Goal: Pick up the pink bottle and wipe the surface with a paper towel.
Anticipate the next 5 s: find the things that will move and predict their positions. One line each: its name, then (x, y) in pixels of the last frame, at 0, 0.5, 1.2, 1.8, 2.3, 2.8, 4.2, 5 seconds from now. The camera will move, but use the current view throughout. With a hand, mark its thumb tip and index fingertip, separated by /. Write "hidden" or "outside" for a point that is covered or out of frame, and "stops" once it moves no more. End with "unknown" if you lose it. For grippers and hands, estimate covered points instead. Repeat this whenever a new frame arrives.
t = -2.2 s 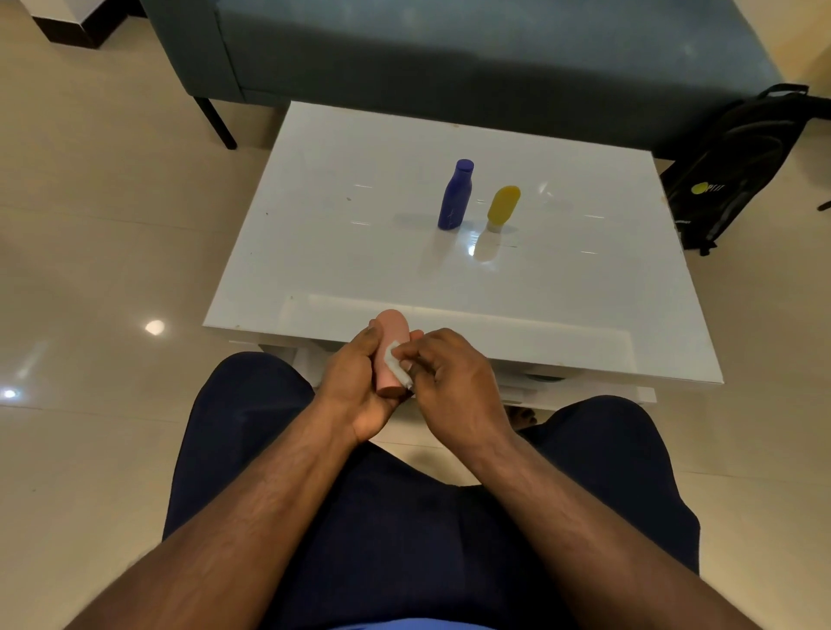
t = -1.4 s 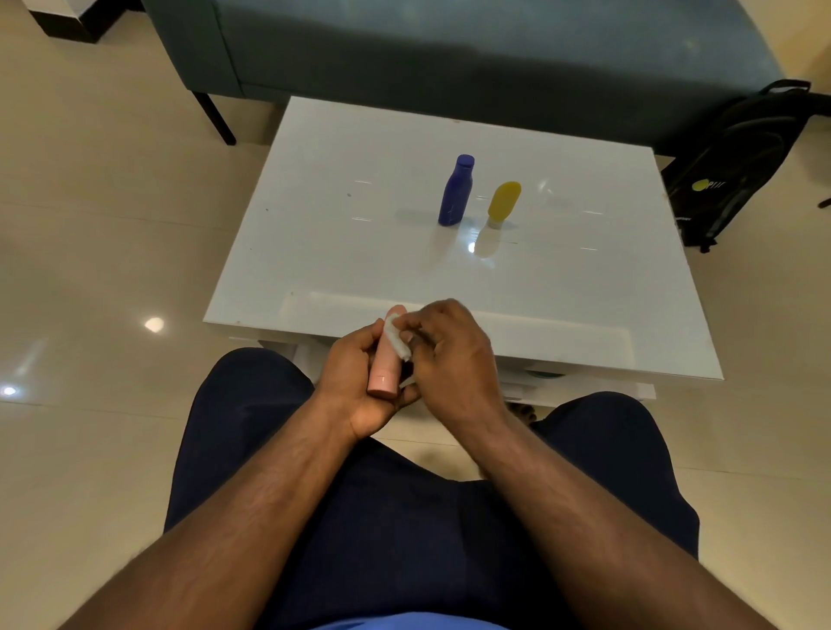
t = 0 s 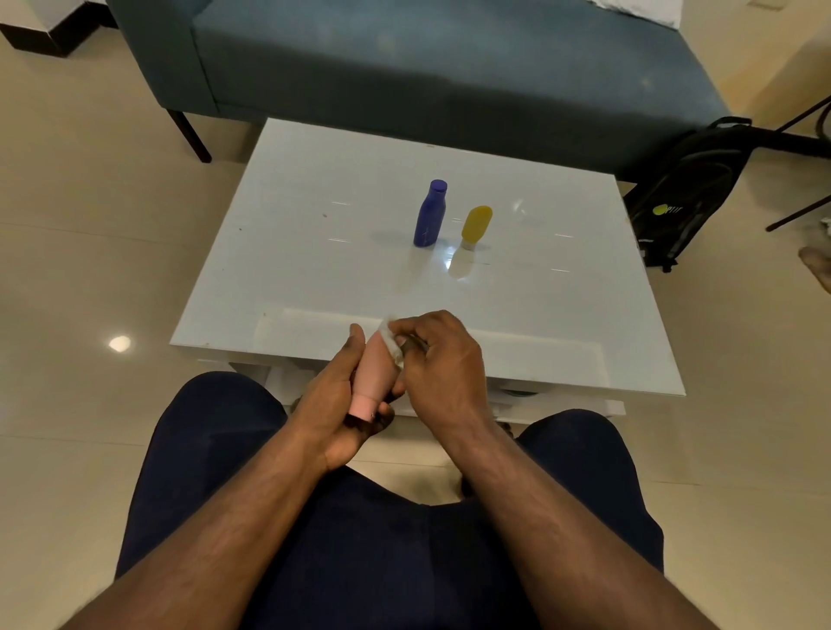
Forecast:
pink bottle: (374, 373) (368, 374) (390, 376) (394, 358) (401, 363) (395, 375) (364, 350) (394, 359)
white paper towel: (392, 344) (379, 359) (405, 338) (408, 341) (417, 337) (410, 359) (364, 390) (433, 350)
left hand: (361, 326)/(399, 350) (360, 330)/(397, 352) (385, 348)/(413, 359) (408, 383)/(404, 332) (414, 392)/(413, 332) (410, 395)/(413, 352) (350, 339)/(390, 343) (387, 356)/(396, 352)
right hand: (406, 338)/(393, 326) (393, 372)/(378, 355) (412, 342)/(399, 326) (421, 338)/(411, 326) (427, 335)/(419, 320) (425, 363)/(407, 342) (385, 384)/(369, 377) (435, 337)/(429, 327)

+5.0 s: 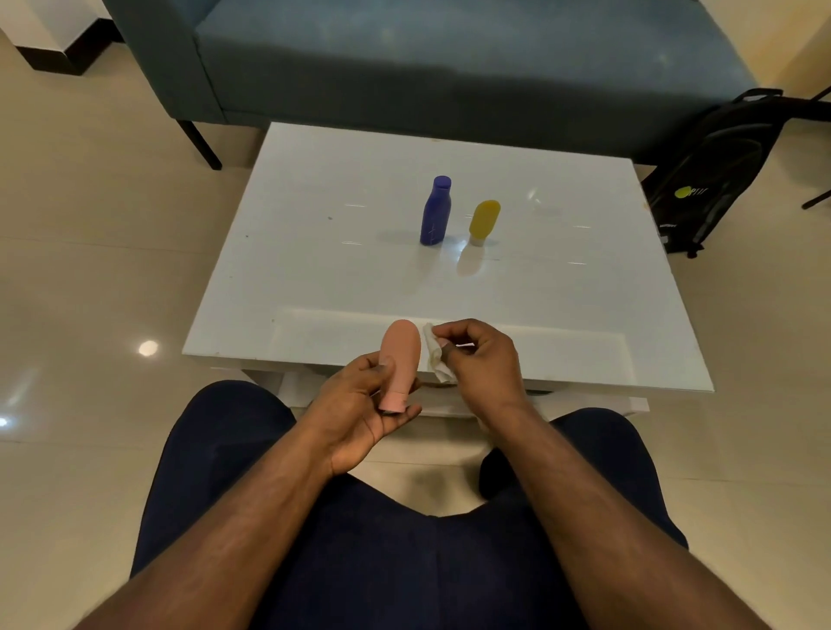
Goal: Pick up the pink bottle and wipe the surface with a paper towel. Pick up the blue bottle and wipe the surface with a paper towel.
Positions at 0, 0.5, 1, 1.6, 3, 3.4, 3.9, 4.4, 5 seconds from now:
pink bottle: (399, 365) (390, 314) (370, 255) (380, 217) stops
blue bottle: (435, 212) (435, 212) (435, 212) (435, 212) (444, 220) (431, 282) (439, 385) (396, 399) (413, 397)
white paper towel: (438, 355) (444, 320) (451, 306) (447, 313) (454, 314) (467, 326) (478, 353) (457, 366) (423, 342)
left hand: (391, 362)/(401, 358) (388, 316)/(383, 308) (368, 263)/(365, 245) (373, 231)/(378, 217) (443, 181)/(439, 180) (427, 209)/(440, 231) (408, 330)/(436, 325) (382, 343)/(416, 355) (400, 345)/(437, 368)
right hand: (440, 341)/(433, 331) (441, 313)/(441, 302) (456, 307)/(447, 296) (453, 309)/(443, 298) (460, 311)/(452, 302) (452, 331)/(451, 318) (458, 347)/(456, 343) (458, 348)/(455, 340) (442, 337)/(422, 325)

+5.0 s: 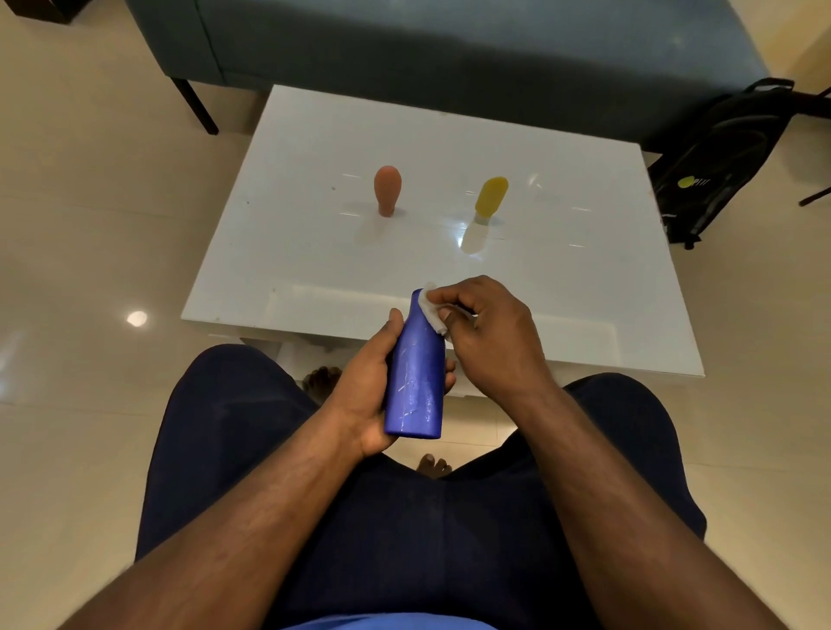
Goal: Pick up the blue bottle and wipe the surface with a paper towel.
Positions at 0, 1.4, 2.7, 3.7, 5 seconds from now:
blue bottle: (417, 368) (412, 382) (414, 380) (409, 372) (392, 364)
white paper towel: (432, 312) (408, 359) (420, 347) (415, 364) (383, 404)
left hand: (409, 313)/(443, 339) (389, 324)/(439, 352) (373, 320)/(431, 341) (384, 318)/(430, 349) (371, 314)/(410, 352)
right hand: (452, 307)/(432, 294) (419, 379)/(405, 360) (425, 347)/(420, 338) (424, 354)/(413, 354) (402, 407)/(381, 395)

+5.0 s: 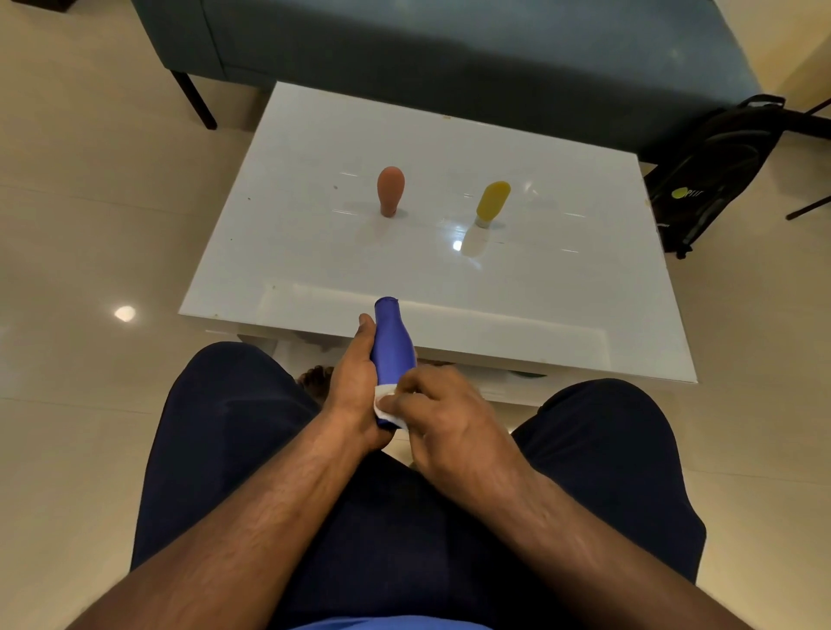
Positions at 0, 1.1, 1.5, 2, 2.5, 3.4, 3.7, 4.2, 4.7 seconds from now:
blue bottle: (393, 364) (396, 361) (399, 365) (407, 372) (410, 371) (395, 360) (390, 355) (407, 366) (405, 360)
white paper towel: (387, 404) (398, 398) (402, 384) (401, 367) (405, 357) (403, 392) (388, 400) (419, 359) (418, 369)
left hand: (375, 314)/(413, 352) (379, 314)/(417, 333) (384, 319)/(428, 338) (398, 326)/(440, 345) (398, 324)/(440, 345) (376, 311)/(419, 330) (370, 311)/(410, 329) (395, 320)/(425, 347) (394, 317)/(426, 344)
right hand: (407, 407)/(386, 395) (417, 409)/(395, 394) (414, 394)/(398, 382) (412, 372)/(398, 359) (411, 371)/(399, 361) (420, 397)/(404, 384) (407, 412)/(387, 408) (431, 354)/(418, 351) (423, 365)/(415, 364)

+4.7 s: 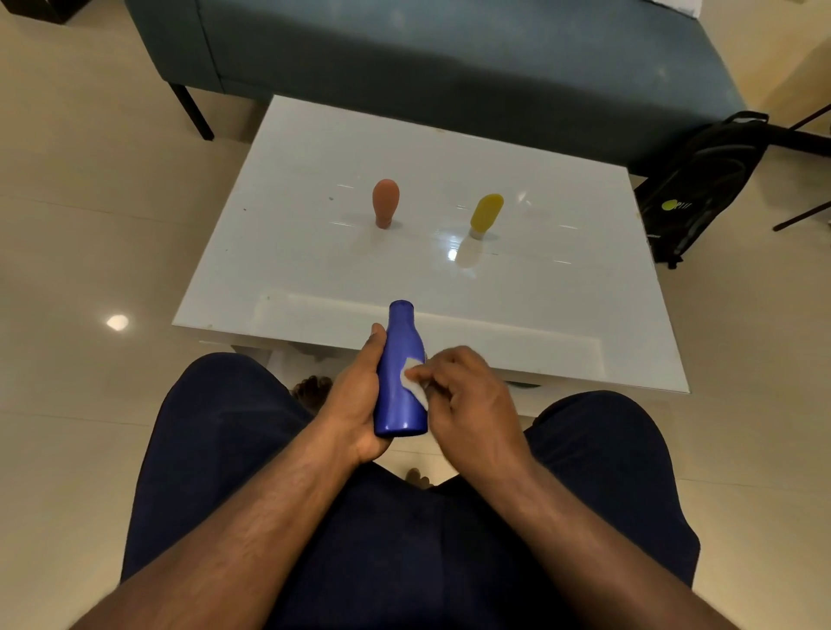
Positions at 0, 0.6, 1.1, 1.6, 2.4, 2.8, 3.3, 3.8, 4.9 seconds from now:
blue bottle: (400, 372) (408, 379) (417, 393) (418, 386) (415, 376) (415, 375) (406, 372) stops
white paper towel: (413, 381) (417, 371) (421, 345) (422, 342) (439, 334) (437, 333) (420, 341) (396, 370) (406, 362)
left hand: (388, 329)/(421, 356) (399, 331)/(433, 351) (400, 336)/(449, 351) (417, 347)/(448, 344) (429, 356)/(433, 354) (427, 354)/(435, 359) (406, 330)/(430, 349) (400, 331)/(429, 352) (400, 333)/(428, 355)
right hand: (417, 376)/(410, 376) (421, 371)/(416, 367) (429, 350)/(427, 347) (429, 360)/(421, 348) (447, 333)/(439, 314) (443, 333)/(435, 315) (424, 339)/(417, 329) (398, 374)/(389, 367) (402, 367)/(393, 362)

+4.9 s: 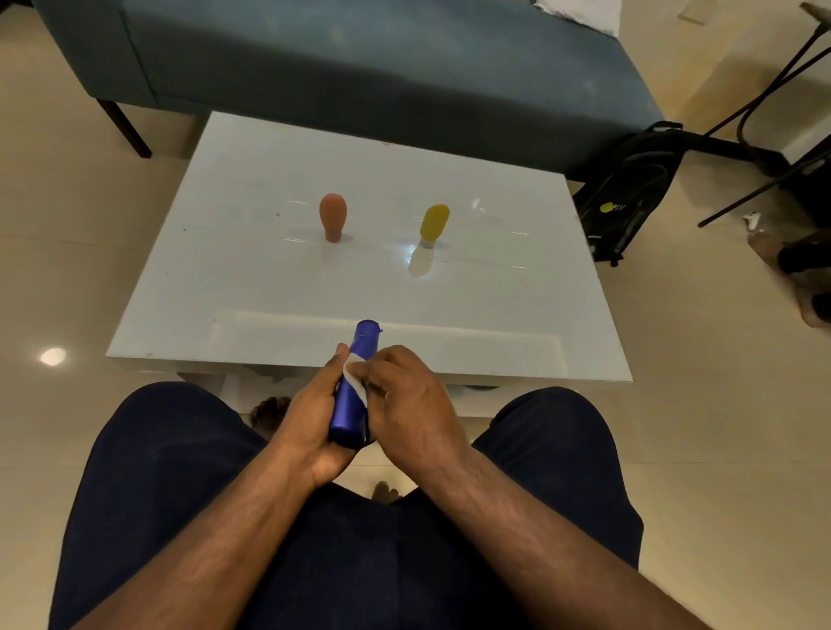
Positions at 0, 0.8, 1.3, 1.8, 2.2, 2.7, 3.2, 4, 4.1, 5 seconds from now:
blue bottle: (355, 387) (360, 383) (366, 377) (364, 380) (364, 382) (362, 384) (360, 385) (344, 378) (337, 379) (325, 383)
white paper towel: (355, 377) (367, 374) (376, 358) (361, 363) (355, 373) (354, 370) (346, 385) (344, 406) (358, 403) (346, 399)
left hand: (348, 348)/(380, 367) (356, 360)/(370, 358) (363, 364)/(373, 350) (329, 346)/(378, 356) (332, 349)/(376, 357) (323, 350)/(367, 356) (303, 351)/(365, 357) (325, 350)/(364, 366) (324, 350)/(358, 362) (323, 342)/(345, 362)
right hand: (350, 382)/(342, 377) (372, 373)/(364, 358) (373, 361)/(372, 346) (368, 369)/(364, 359) (363, 388)/(355, 360) (361, 399)/(348, 369) (356, 400)/(341, 376) (362, 408)/(343, 394) (369, 402)/(355, 390) (368, 402)/(353, 398)

